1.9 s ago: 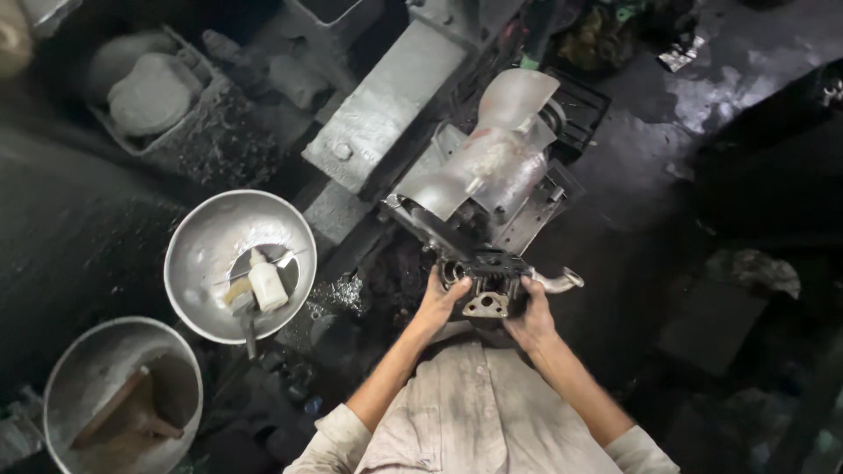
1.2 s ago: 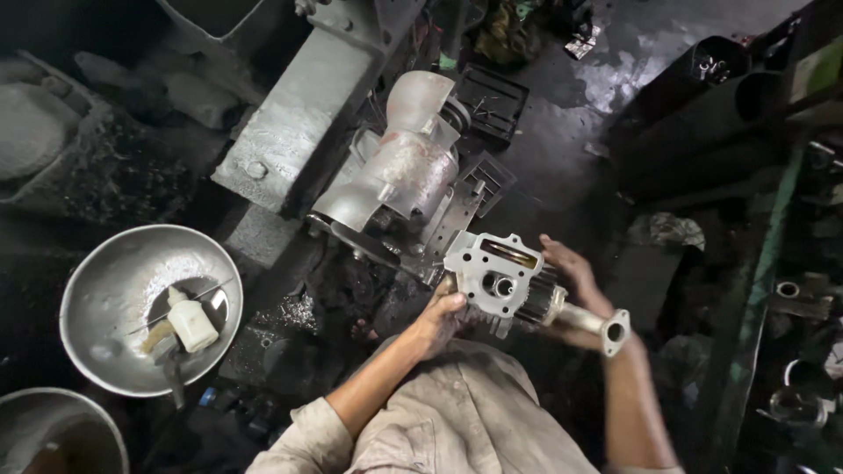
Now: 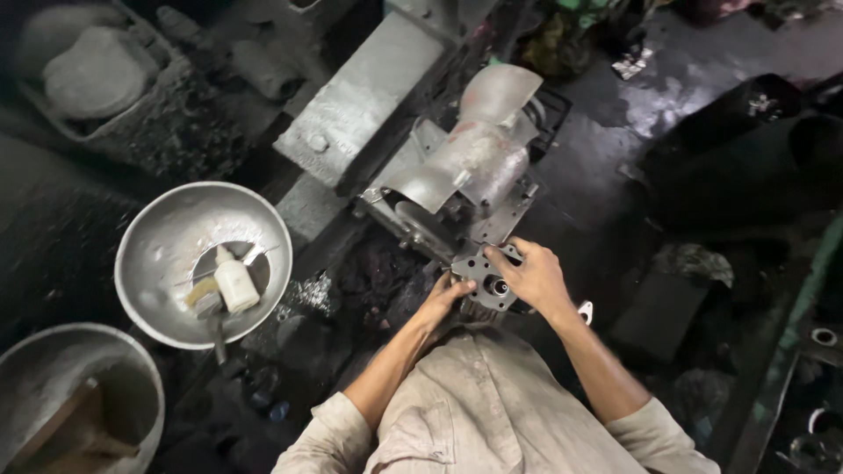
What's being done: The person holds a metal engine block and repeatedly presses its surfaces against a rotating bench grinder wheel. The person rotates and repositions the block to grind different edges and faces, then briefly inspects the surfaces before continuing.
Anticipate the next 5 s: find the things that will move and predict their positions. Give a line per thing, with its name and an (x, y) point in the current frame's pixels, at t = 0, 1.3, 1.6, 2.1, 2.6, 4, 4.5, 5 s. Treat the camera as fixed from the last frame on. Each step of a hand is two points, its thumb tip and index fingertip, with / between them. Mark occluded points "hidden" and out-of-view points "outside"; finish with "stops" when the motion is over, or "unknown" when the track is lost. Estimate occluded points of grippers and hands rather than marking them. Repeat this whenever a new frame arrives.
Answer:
metal engine block with curved pipe: (491, 279) (499, 307) (502, 289) (505, 283) (498, 280) (463, 296) (451, 289) (462, 297)
left hand: (474, 281)/(470, 267) (474, 310)/(482, 291) (487, 290)/(496, 274) (491, 275)/(505, 265) (482, 272)/(497, 268) (431, 291)/(435, 274) (434, 298)/(439, 291) (447, 302)/(427, 281)
right hand: (487, 252)/(497, 245) (519, 305)/(502, 267) (506, 295)/(505, 250) (500, 288)/(506, 242) (492, 284)/(503, 243) (479, 272)/(483, 258) (464, 275)/(473, 268) (473, 287)/(480, 265)

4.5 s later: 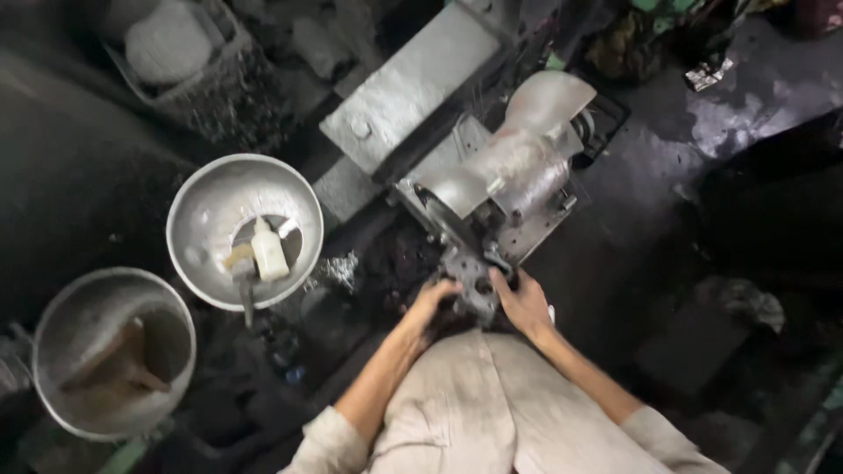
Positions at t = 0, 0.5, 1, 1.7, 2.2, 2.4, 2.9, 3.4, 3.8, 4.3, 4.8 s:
metal engine block with curved pipe: (477, 283) (487, 293) (491, 296) (503, 314) (485, 295) (483, 287) (490, 290) (540, 314) (518, 309) (489, 293) (461, 294)
left hand: (459, 290)/(465, 283) (471, 295)/(454, 271) (479, 302)/(460, 269) (493, 369)/(468, 286) (461, 295)/(461, 279) (460, 282)/(468, 267) (466, 284)/(478, 274) (514, 358)/(513, 284) (501, 349)/(488, 283) (483, 289)/(460, 263) (457, 316)/(432, 278)
right hand: (492, 271)/(503, 265) (499, 285)/(510, 264) (511, 278)/(520, 262) (525, 330)/(546, 284) (502, 282)/(515, 263) (497, 276)/(517, 259) (504, 281)/(527, 265) (554, 340)/(590, 301) (533, 326)/(557, 284) (509, 273)/(515, 262) (484, 287)/(500, 257)

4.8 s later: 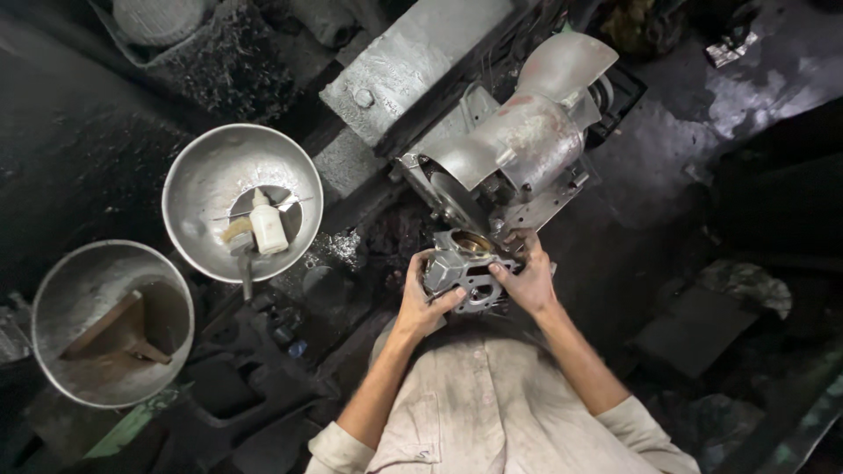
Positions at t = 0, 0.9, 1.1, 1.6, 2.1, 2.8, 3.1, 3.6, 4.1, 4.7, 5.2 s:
metal engine block with curved pipe: (469, 271) (517, 285) (511, 328) (403, 336) (480, 282) (449, 256) (424, 266) (457, 262) (478, 251) (482, 289) (481, 289)
left hand: (465, 293)/(440, 254) (509, 337)/(490, 261) (435, 340)/(472, 273) (385, 296)/(421, 280) (433, 262)/(461, 256) (408, 237)/(440, 231) (379, 264)/(407, 243) (416, 283)/(423, 262) (450, 277)/(456, 263) (454, 307)/(427, 273) (455, 296)/(427, 268)
right hand: (492, 264)/(509, 234) (544, 288)/(569, 275) (551, 351)/(565, 297) (436, 327)/(430, 253) (511, 300)/(508, 262) (469, 247)/(460, 233) (456, 267)/(454, 243) (473, 271)/(483, 221) (490, 260)/(493, 209) (507, 316)/(518, 259) (508, 314)/(523, 268)

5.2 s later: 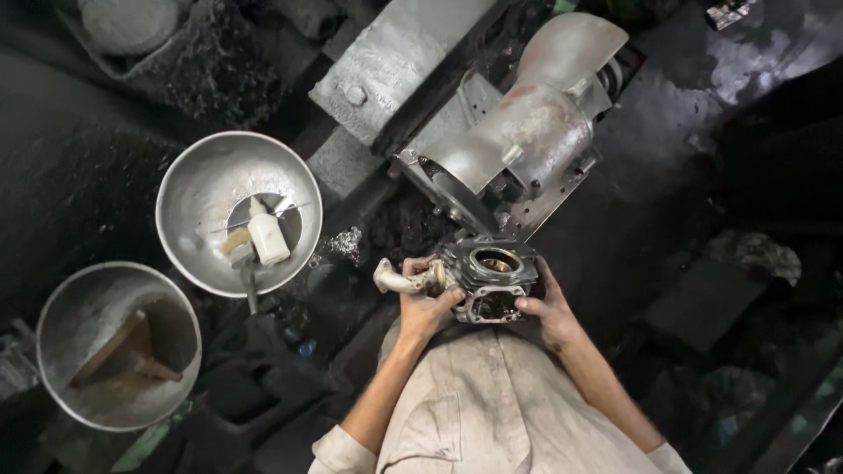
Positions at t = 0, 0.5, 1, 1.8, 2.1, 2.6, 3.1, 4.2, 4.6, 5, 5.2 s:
metal engine block with curved pipe: (490, 280) (509, 280) (534, 287) (513, 268) (513, 266) (483, 256) (473, 274) (478, 255) (461, 250) (481, 255) (490, 258)
left hand: (464, 291)/(433, 264) (483, 284)/(452, 257) (488, 316)/(466, 256) (477, 258)/(459, 241) (476, 247)/(468, 237) (446, 239)/(448, 242) (442, 310)/(414, 247) (439, 238)/(448, 224) (423, 232)/(431, 222) (452, 230)/(454, 218) (464, 232)/(469, 225)
right hand: (519, 305)/(531, 256) (534, 301)/(543, 258) (554, 336)/(573, 250) (531, 282)/(537, 246) (530, 274)/(544, 248) (502, 252)/(508, 237) (498, 297)/(513, 246) (497, 254)/(495, 235) (481, 244)/(476, 230) (512, 246)/(503, 232) (522, 248)/(511, 241)

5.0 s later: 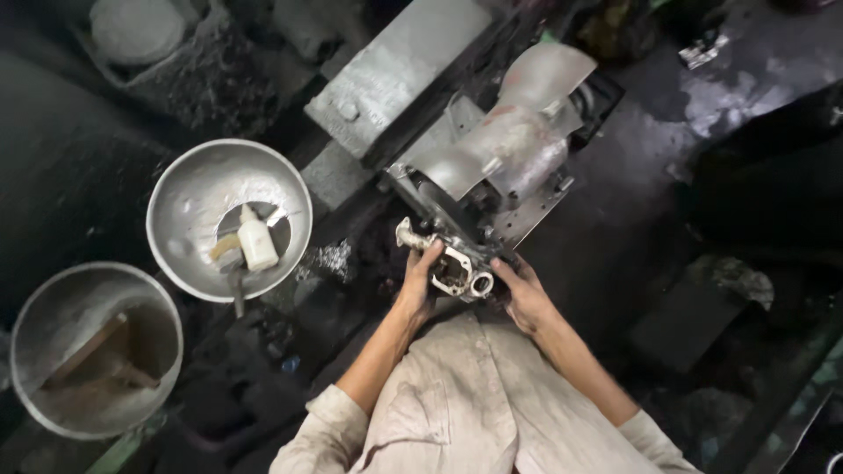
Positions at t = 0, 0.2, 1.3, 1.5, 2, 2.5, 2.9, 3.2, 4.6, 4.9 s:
metal engine block with curved pipe: (465, 269) (473, 272) (491, 297) (486, 288) (471, 277) (493, 312) (456, 301) (449, 282) (480, 285) (491, 282)
left hand: (437, 243)/(439, 233) (449, 245)/(454, 240) (450, 280)/(466, 271) (445, 270)/(481, 268) (433, 250)/(469, 253) (445, 314)/(443, 269) (431, 322)/(406, 286) (423, 291)/(399, 269) (440, 265)/(462, 268) (452, 261)/(474, 270)
right hand: (494, 260)/(486, 248) (504, 263)/(494, 256) (539, 287)/(533, 274) (518, 279)/(510, 265) (498, 251)/(491, 240) (532, 305)/(515, 280) (494, 266)/(470, 265) (483, 250)/(460, 255) (519, 266)/(516, 268) (531, 268)/(526, 268)

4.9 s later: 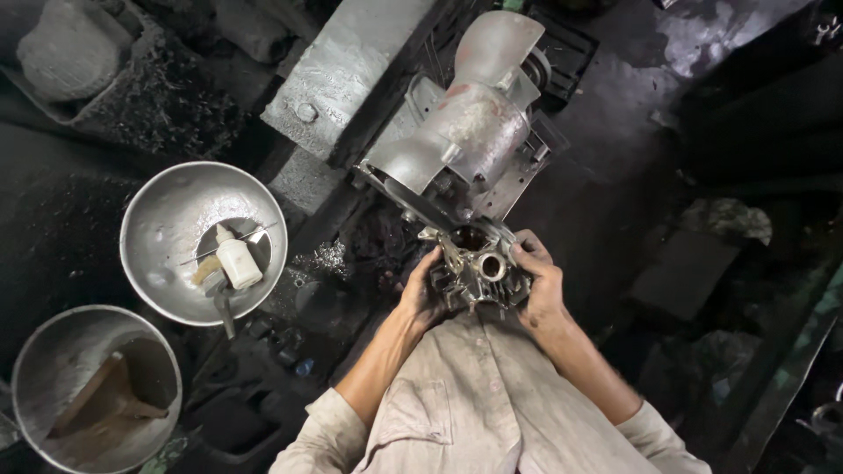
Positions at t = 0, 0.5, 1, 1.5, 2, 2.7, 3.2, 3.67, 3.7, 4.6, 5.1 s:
metal engine block with curved pipe: (478, 265) (449, 266) (458, 255) (464, 282) (442, 263) (478, 257) (443, 273) (435, 255) (439, 255) (493, 260) (516, 241)
left hand: (437, 248)/(461, 254) (406, 250)/(431, 250) (423, 231)/(446, 236) (418, 270)/(433, 258) (403, 246)/(418, 247) (440, 240)/(455, 246) (413, 279)/(396, 260) (409, 252)/(383, 240) (412, 252)/(385, 241) (406, 266)/(404, 241) (420, 259)/(419, 237)
right hand: (515, 245)/(511, 246) (479, 239)/(473, 225) (492, 220)/(487, 217) (500, 268)/(495, 262) (473, 229)/(466, 216) (515, 227)/(501, 225) (453, 280)/(472, 240) (446, 247)/(456, 221) (450, 247)/(460, 222) (514, 245)/(499, 224) (536, 225)/(515, 203)

